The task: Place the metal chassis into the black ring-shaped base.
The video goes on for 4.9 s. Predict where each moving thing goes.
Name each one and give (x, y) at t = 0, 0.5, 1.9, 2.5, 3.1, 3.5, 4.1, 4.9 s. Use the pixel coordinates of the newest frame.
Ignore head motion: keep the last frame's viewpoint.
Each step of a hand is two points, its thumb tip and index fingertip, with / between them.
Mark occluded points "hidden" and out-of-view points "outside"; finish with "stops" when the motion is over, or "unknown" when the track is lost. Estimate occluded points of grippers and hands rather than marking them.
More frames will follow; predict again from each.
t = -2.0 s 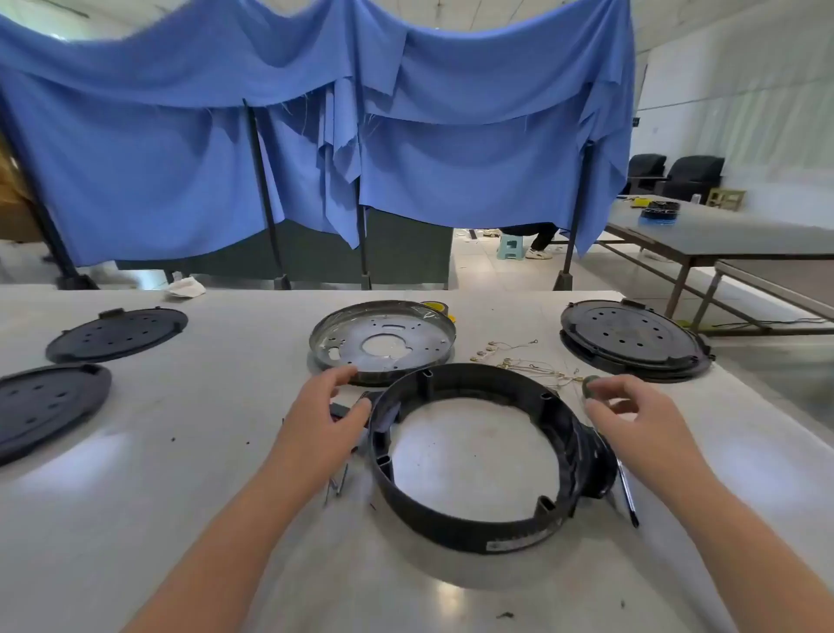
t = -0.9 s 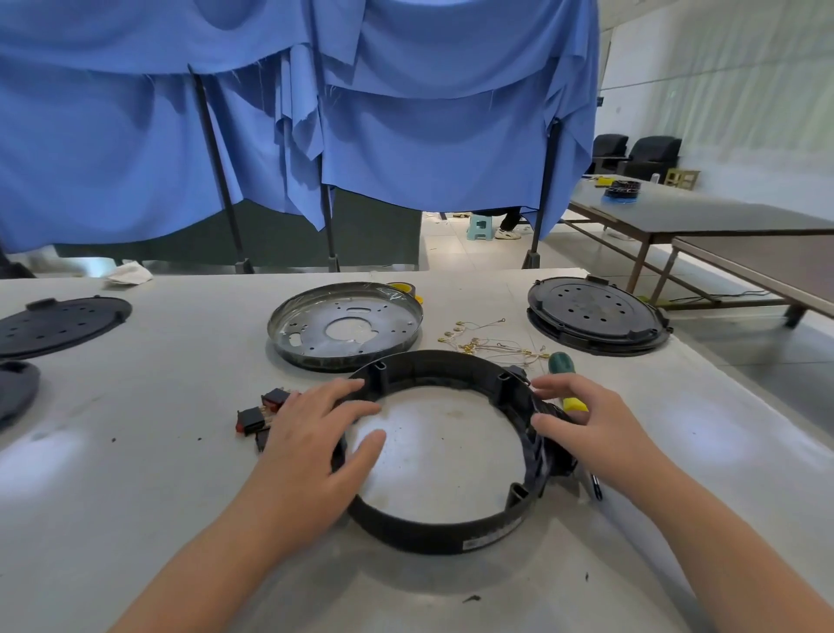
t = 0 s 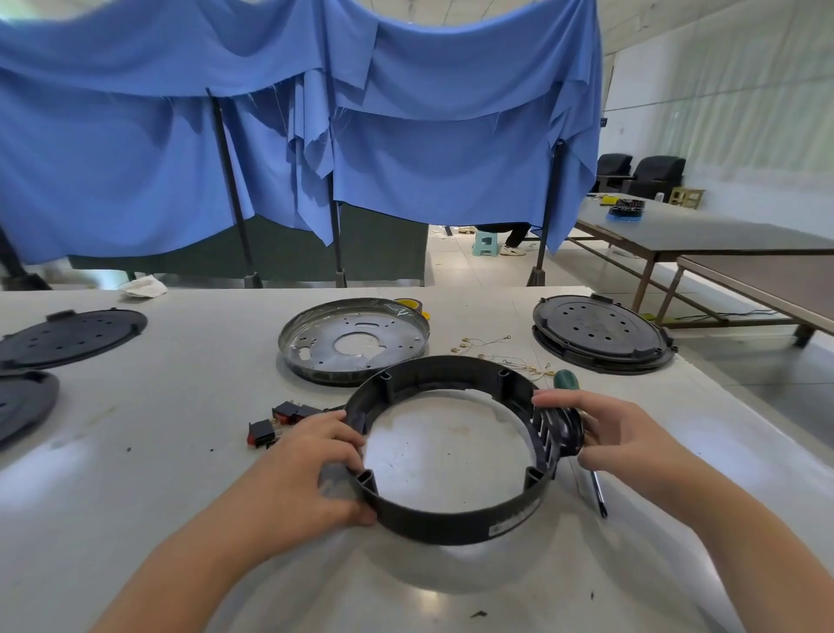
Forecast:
black ring-shaped base: (451, 448) (462, 424) (493, 399) (482, 373) (465, 399) (450, 414) (459, 441) (451, 468)
left hand: (376, 527)/(368, 491) (364, 451)/(363, 402) (407, 497)/(379, 375) (382, 445)/(349, 357) (343, 380)/(359, 368) (322, 384)/(344, 387) (332, 401)/(338, 431) (348, 430)/(288, 458)
right hand: (585, 465)/(531, 408) (587, 397)/(568, 369) (596, 387)/(576, 397) (599, 356)/(590, 361) (579, 393)/(560, 365) (586, 431)/(566, 356) (567, 395)/(576, 354) (544, 426)/(558, 374)

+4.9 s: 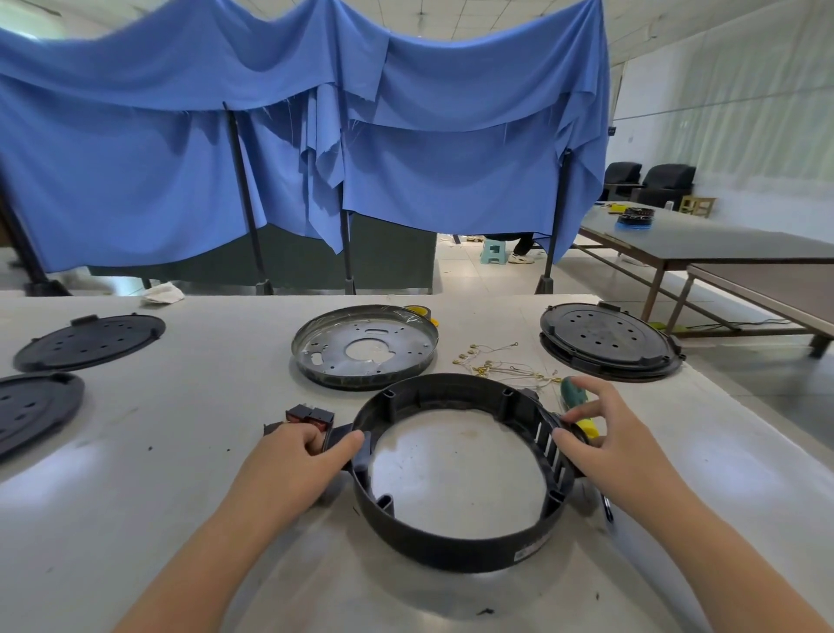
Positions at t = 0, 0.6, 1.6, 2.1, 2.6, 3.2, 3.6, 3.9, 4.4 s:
black ring-shaped base: (460, 470) (461, 471) (457, 504) stops
round metal chassis: (365, 346) (365, 346) (361, 345) (375, 318) (446, 379) (461, 412) (461, 429) stops
left hand: (359, 432)/(303, 458) (357, 430)/(308, 461) (356, 427)/(351, 415) (344, 408)/(348, 418) (332, 392)/(340, 382) (358, 401)/(347, 394) (360, 429)/(353, 419) (344, 400)/(346, 429) (314, 491)/(299, 496)
right hand: (551, 431)/(565, 380) (553, 422)/(565, 375) (388, 387)/(390, 377) (420, 350)/(424, 353) (536, 454)/(528, 441) (577, 462)/(561, 457) (587, 463)/(565, 478) (598, 457)/(567, 464) (594, 451)/(560, 447)

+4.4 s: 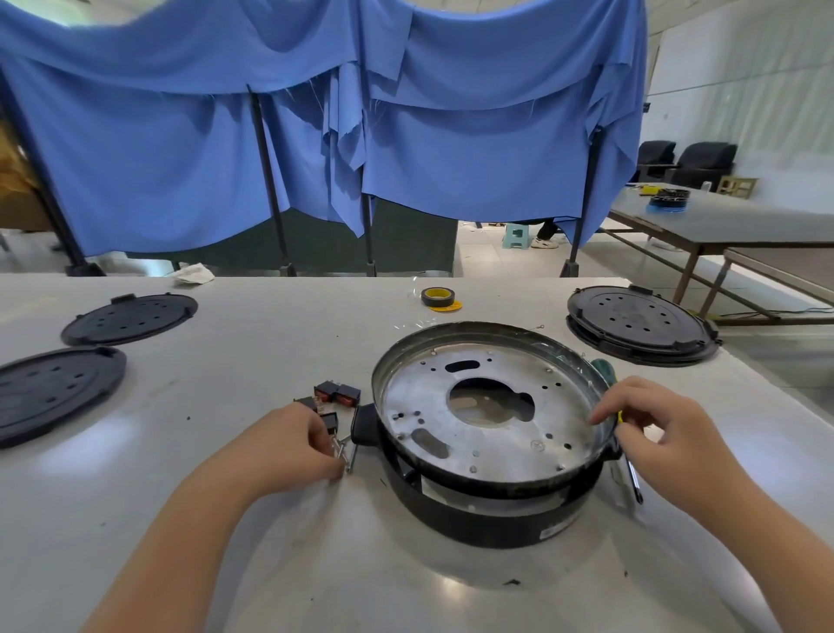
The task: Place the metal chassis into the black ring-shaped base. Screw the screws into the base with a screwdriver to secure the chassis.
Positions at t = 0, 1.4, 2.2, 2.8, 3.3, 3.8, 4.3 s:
black ring-shaped base: (486, 502) (486, 502) (472, 475) (498, 485) stops
round metal chassis: (491, 407) (491, 407) (462, 388) (463, 387) (467, 368) (464, 373) (469, 364)
long silver screw: hidden (524, 444) (518, 405) (542, 420) (545, 428) (545, 416) hidden
left hand: (342, 462)/(328, 466) (520, 474)/(499, 465) (477, 493)/(442, 469) (486, 459)/(477, 467) (491, 456)/(475, 466) (484, 445)/(474, 447) (488, 444)/(479, 446)
right hand: (624, 433)/(590, 427) (530, 424)/(528, 414) (524, 387)/(522, 379) (543, 406)/(542, 403) (548, 414)/(547, 412) (540, 402)/(542, 404) (533, 425)/(534, 421)

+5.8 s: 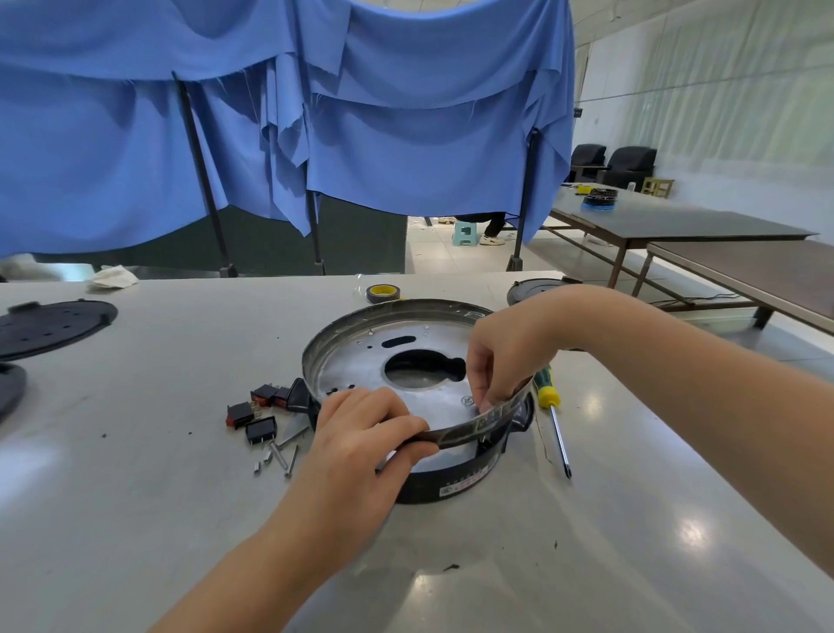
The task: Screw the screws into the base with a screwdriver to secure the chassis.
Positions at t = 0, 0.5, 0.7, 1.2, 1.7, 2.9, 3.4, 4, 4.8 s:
round metal chassis: (417, 372) (420, 377) (417, 377) (412, 387) (418, 386) (418, 393) (417, 393) (424, 411) (424, 411)
green and yellow screwdriver: (549, 399) (549, 399) (549, 399) (549, 399) (549, 400) (538, 395) (539, 396) (558, 398) (588, 330)
left hand: (433, 436)/(427, 436) (435, 440)/(428, 442) (431, 446)/(425, 450) (434, 462)/(427, 468) (447, 458)/(434, 474) (445, 507)/(456, 481) (472, 498)/(460, 482) (531, 481)/(479, 488) (504, 448)/(511, 453)
right hand: (479, 407)/(480, 413) (482, 416)/(482, 420) (471, 430)/(475, 429) (497, 390)/(481, 392) (543, 363)/(536, 359) (534, 412)/(516, 386) (522, 412)/(514, 382) (547, 402)/(548, 379) (584, 294)/(566, 323)

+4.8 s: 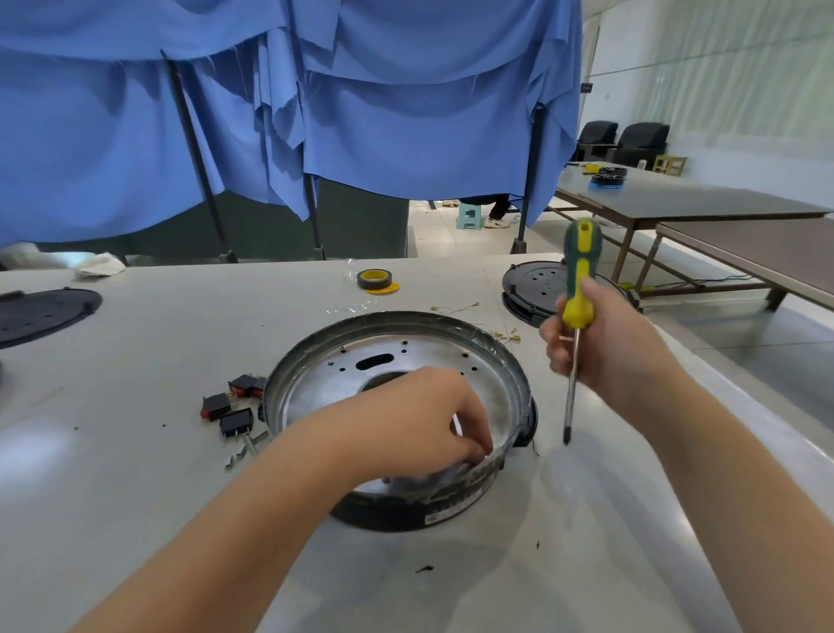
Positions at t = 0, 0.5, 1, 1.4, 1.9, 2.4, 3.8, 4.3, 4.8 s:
green and yellow screwdriver: (577, 316) (488, 256) (509, 303) (511, 308) (504, 319) (506, 321) (497, 323) (513, 315) (498, 325)
right hand: (575, 276)/(555, 308) (475, 227)/(477, 225) (485, 279)/(485, 270) (486, 289)/(487, 277) (479, 304)/(480, 284) (479, 306)/(479, 285) (489, 310)/(475, 296) (505, 299)/(490, 286) (492, 312)/(477, 300)

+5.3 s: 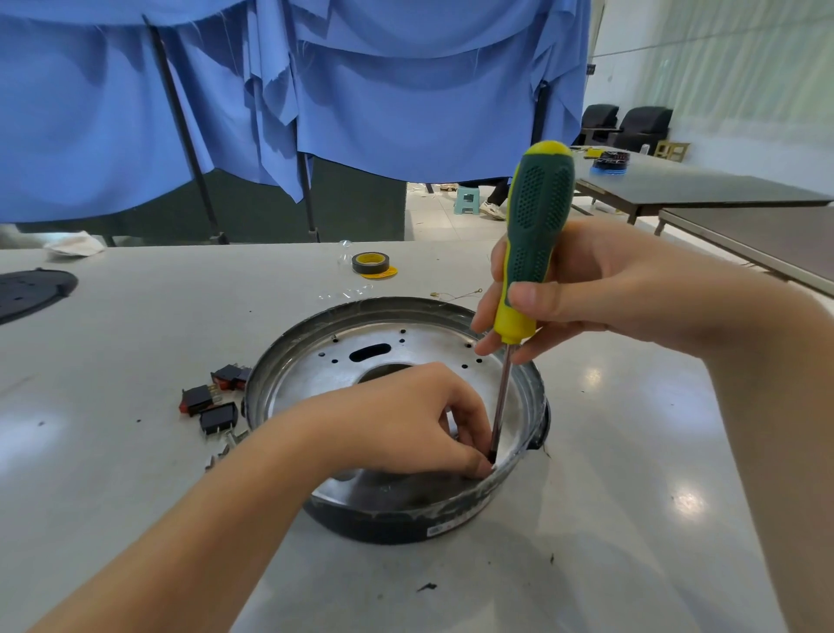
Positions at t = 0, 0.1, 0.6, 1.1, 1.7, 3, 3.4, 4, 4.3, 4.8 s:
green and yellow screwdriver: (516, 316) (515, 316) (514, 321) (517, 321) (521, 326) (498, 324) (511, 325) (502, 325) (510, 330) (499, 330)
left hand: (502, 459)/(494, 458) (501, 461)/(488, 460) (514, 454)/(508, 437) (518, 413)/(529, 406) (544, 421)/(525, 399) (502, 391)/(517, 389) (533, 423)/(523, 395) (504, 403)/(521, 395) (534, 408)/(530, 387) (503, 397)/(527, 384)
right hand: (508, 303)/(489, 284) (507, 305)/(487, 286) (463, 333)/(519, 287) (496, 320)/(477, 282) (473, 307)/(521, 281) (530, 319)/(461, 240) (487, 313)/(499, 277) (524, 311)/(460, 248) (473, 328)/(505, 285) (514, 301)/(457, 235)

